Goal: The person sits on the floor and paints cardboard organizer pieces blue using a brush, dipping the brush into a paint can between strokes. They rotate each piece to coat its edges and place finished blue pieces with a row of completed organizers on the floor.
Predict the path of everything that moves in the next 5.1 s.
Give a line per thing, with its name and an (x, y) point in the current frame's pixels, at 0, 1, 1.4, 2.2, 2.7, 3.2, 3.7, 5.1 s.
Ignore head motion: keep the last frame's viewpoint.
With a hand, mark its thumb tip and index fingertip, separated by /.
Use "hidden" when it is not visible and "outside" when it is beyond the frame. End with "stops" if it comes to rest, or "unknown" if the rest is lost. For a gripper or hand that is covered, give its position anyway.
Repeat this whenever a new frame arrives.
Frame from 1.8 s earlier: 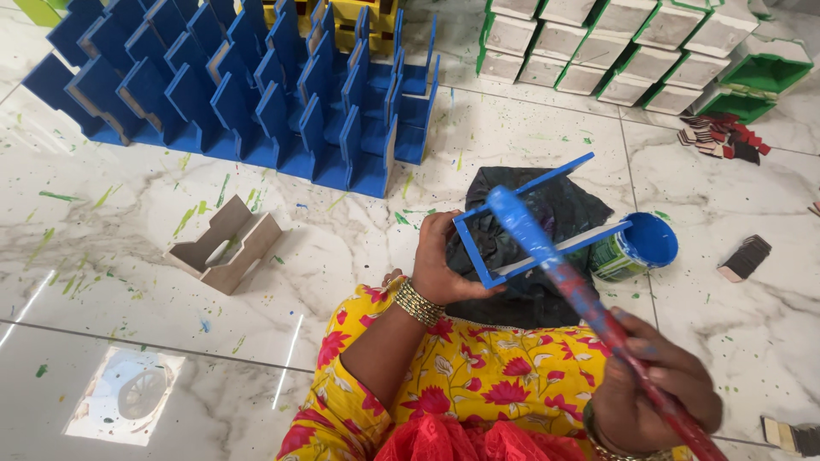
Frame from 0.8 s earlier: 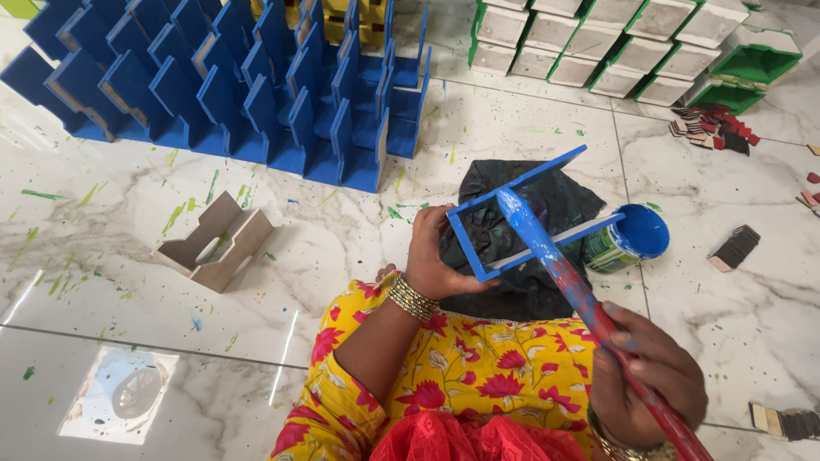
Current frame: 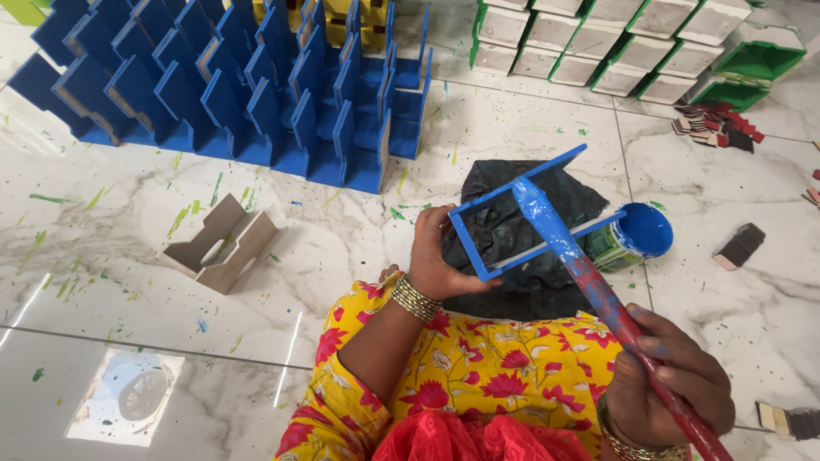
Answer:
partly blue-painted organizer piece: (520, 218) (518, 216) (513, 215) (514, 220) (514, 221) (513, 220) (502, 200) (442, 175)
red-handled paintbrush: (611, 311) (601, 324) (605, 323) (609, 322) (606, 326) (540, 337) (680, 335) (625, 260)
left hand: (495, 284)/(455, 206) (492, 284)/(449, 205) (489, 284)/(444, 207) (487, 287)/(444, 208) (488, 287)/(445, 209) (486, 284)/(443, 208) (475, 268)/(425, 197) (382, 233)/(443, 182)
right hand: (622, 351)/(665, 359) (604, 350)/(644, 362) (613, 362)/(652, 370) (609, 349)/(647, 365) (605, 361)/(644, 375) (544, 382)/(581, 392) (720, 431)/(721, 430) (667, 245)/(667, 247)

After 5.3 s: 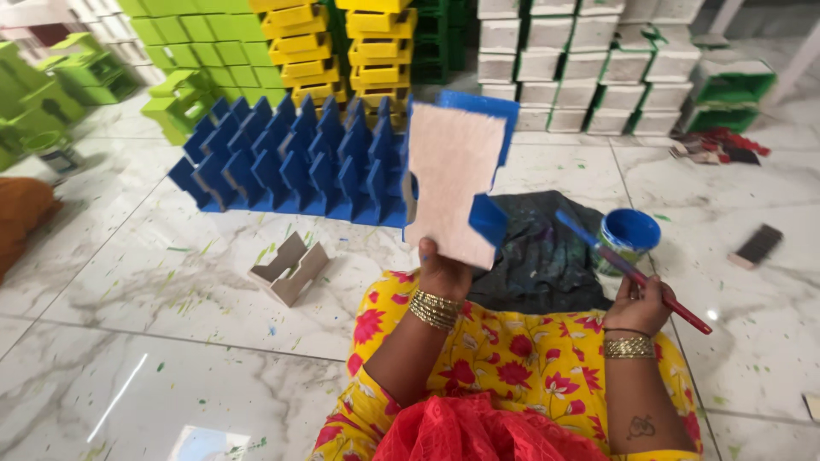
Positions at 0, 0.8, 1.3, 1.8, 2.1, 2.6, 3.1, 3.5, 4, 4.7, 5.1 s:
partly blue-painted organizer piece: (457, 179) (565, 238) (591, 268) (614, 261) (604, 265) (593, 276) (591, 281) (580, 274) (507, 240) (466, 246) (467, 241)
red-handled paintbrush: (633, 271) (585, 224) (594, 200) (627, 208) (613, 211) (621, 206) (624, 201) (625, 208) (747, 278) (684, 288) (723, 287)
left hand: (424, 236)/(446, 197) (535, 291)/(481, 235) (547, 325)/(507, 271) (510, 305)/(532, 279) (514, 287)/(501, 247) (498, 287)/(532, 307) (489, 284)/(531, 301) (491, 277)/(520, 289) (451, 248)/(468, 254) (423, 254)/(428, 258) (425, 251)/(433, 254)
right hand: (675, 254)/(671, 257) (616, 250)/(601, 231) (599, 267)/(582, 249) (597, 250)/(577, 234) (589, 239)/(569, 224) (592, 231)/(570, 220) (606, 244)/(584, 235) (641, 252)/(628, 244) (745, 275)/(749, 274) (685, 284)/(690, 285) (728, 280)/(728, 284)

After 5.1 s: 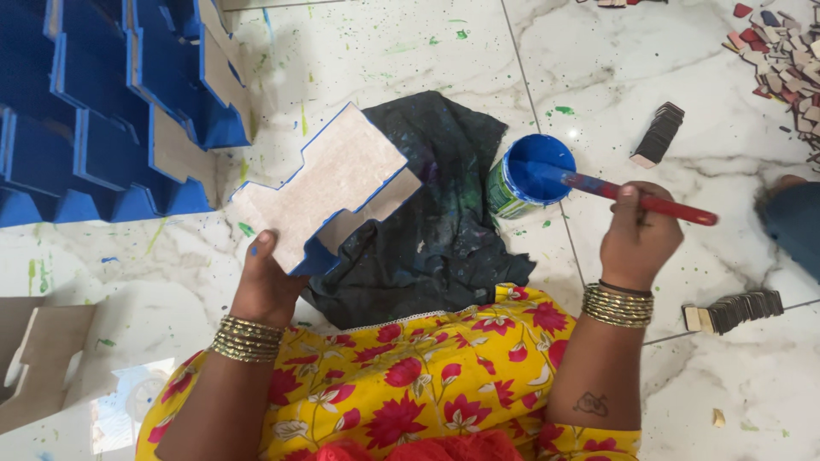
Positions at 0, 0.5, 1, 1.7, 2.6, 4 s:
partly blue-painted organizer piece: (327, 188) (329, 184) (321, 183) (325, 177) (301, 171) (333, 200)
red-handled paintbrush: (621, 193) (667, 213) (677, 217) (660, 186) (577, 164) (419, 315)
left hand: (268, 235)/(287, 211) (273, 229)/(293, 212) (264, 229)/(282, 211) (266, 226)/(285, 208) (244, 220)/(290, 207) (259, 239)/(288, 206)
right hand: (628, 187)/(626, 188) (681, 208)/(667, 211) (724, 218)/(693, 231) (742, 207)/(702, 205) (626, 208)/(597, 218) (406, 329)/(412, 300)

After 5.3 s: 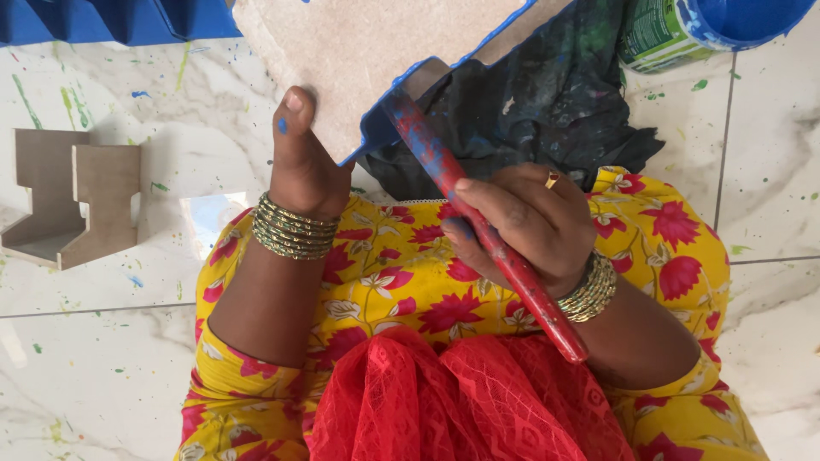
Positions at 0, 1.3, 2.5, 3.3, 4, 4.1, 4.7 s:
partly blue-painted organizer piece: (382, 54) (351, 63) (325, 72) (338, 69) (326, 71) (318, 70) (311, 66)
red-handled paintbrush: (480, 215) (491, 219) (502, 233) (502, 225) (475, 212) (486, 214) (548, 256)
left hand: (297, 98)/(332, 54) (279, 89)/(306, 60) (265, 89)/(300, 41) (272, 87)/(310, 39) (263, 94)/(296, 49) (255, 94)/(283, 52) (246, 88)/(284, 39)
right hand: (448, 219)/(466, 182) (454, 221)/(472, 186) (463, 228)/(475, 197) (478, 238)/(489, 206) (439, 207)/(454, 177) (447, 216)/(460, 185) (524, 270)/(529, 236)

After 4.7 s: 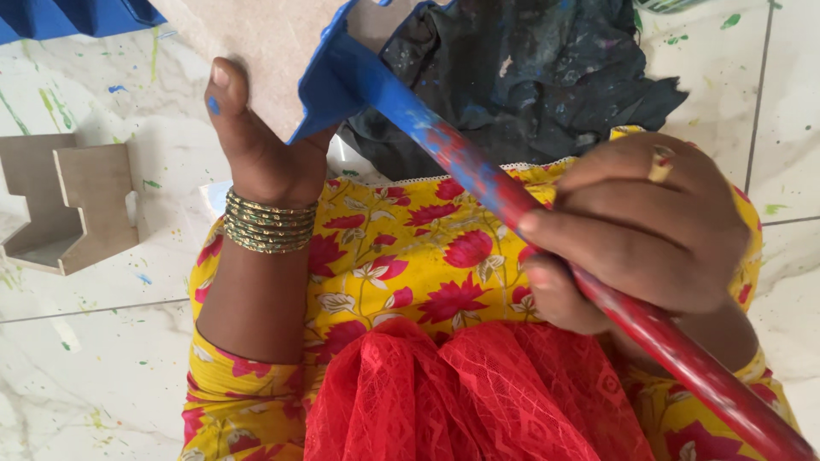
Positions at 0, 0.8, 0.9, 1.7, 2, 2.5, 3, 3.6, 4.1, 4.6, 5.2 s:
partly blue-painted organizer piece: (288, 41) (311, 40) (312, 35) (311, 17) (304, 14) outside outside outside outside outside outside
red-handled paintbrush: (551, 237) (502, 235) (503, 231) (537, 192) (568, 216) (570, 202) (560, 153) (533, 159) (538, 156) (537, 149) (513, 159)
left hand: (218, 73)/(257, 13) (212, 99)/(252, 34) (217, 97)/(252, 32) (250, 54)/(279, 5) (262, 49)/(293, 7) (274, 38)/(312, 8) (284, 12)/outside (288, 11)/outside (292, 13)/outside (314, 20)/(355, 4) (306, 22)/(344, 4)
right hand: (526, 254)/(530, 216) (461, 225)/(467, 196) (466, 223)/(473, 194) (524, 204)/(539, 173) (557, 225)/(575, 189) (560, 229)/(579, 189) (558, 173)/(575, 163) (547, 195)/(540, 192) (556, 192)/(553, 189) (535, 177)/(530, 181) (508, 184)/(510, 185)

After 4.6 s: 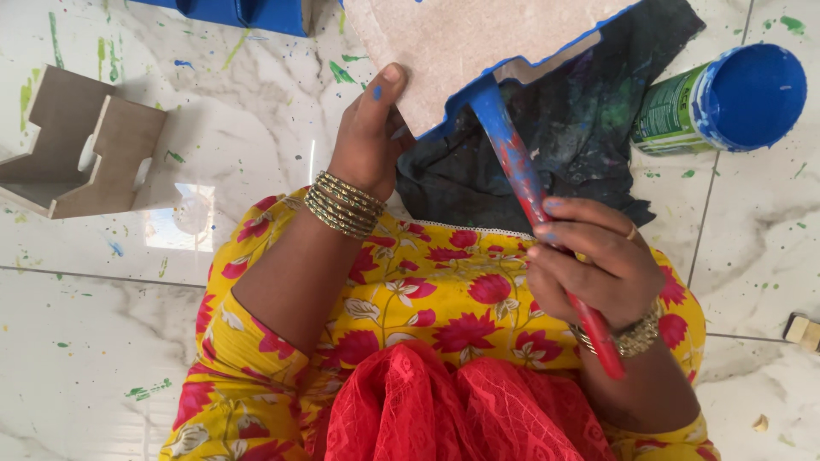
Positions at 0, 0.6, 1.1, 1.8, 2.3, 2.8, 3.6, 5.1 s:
partly blue-painted organizer piece: (477, 45) (458, 58) (439, 51) (476, 69) (420, 48) (428, 41) (473, 39) (492, 58)
red-handled paintbrush: (546, 224) (527, 227) (573, 273) (526, 240) (566, 280) outside (662, 278) (554, 255)
left hand: (388, 72)/(411, 72) (383, 71)/(403, 68) (372, 64)/(394, 58) (393, 84)/(416, 81) (352, 57)/(371, 41) (353, 59)/(381, 49) (372, 83)/(397, 61) (387, 96)/(416, 78)
right hand: (538, 247)/(537, 248) (517, 247)/(521, 247) (576, 279)/(571, 278) (510, 254)/(516, 258) (560, 300)/(564, 299) (815, 224)/outside (699, 339)/(743, 347) (530, 255)/(550, 269)

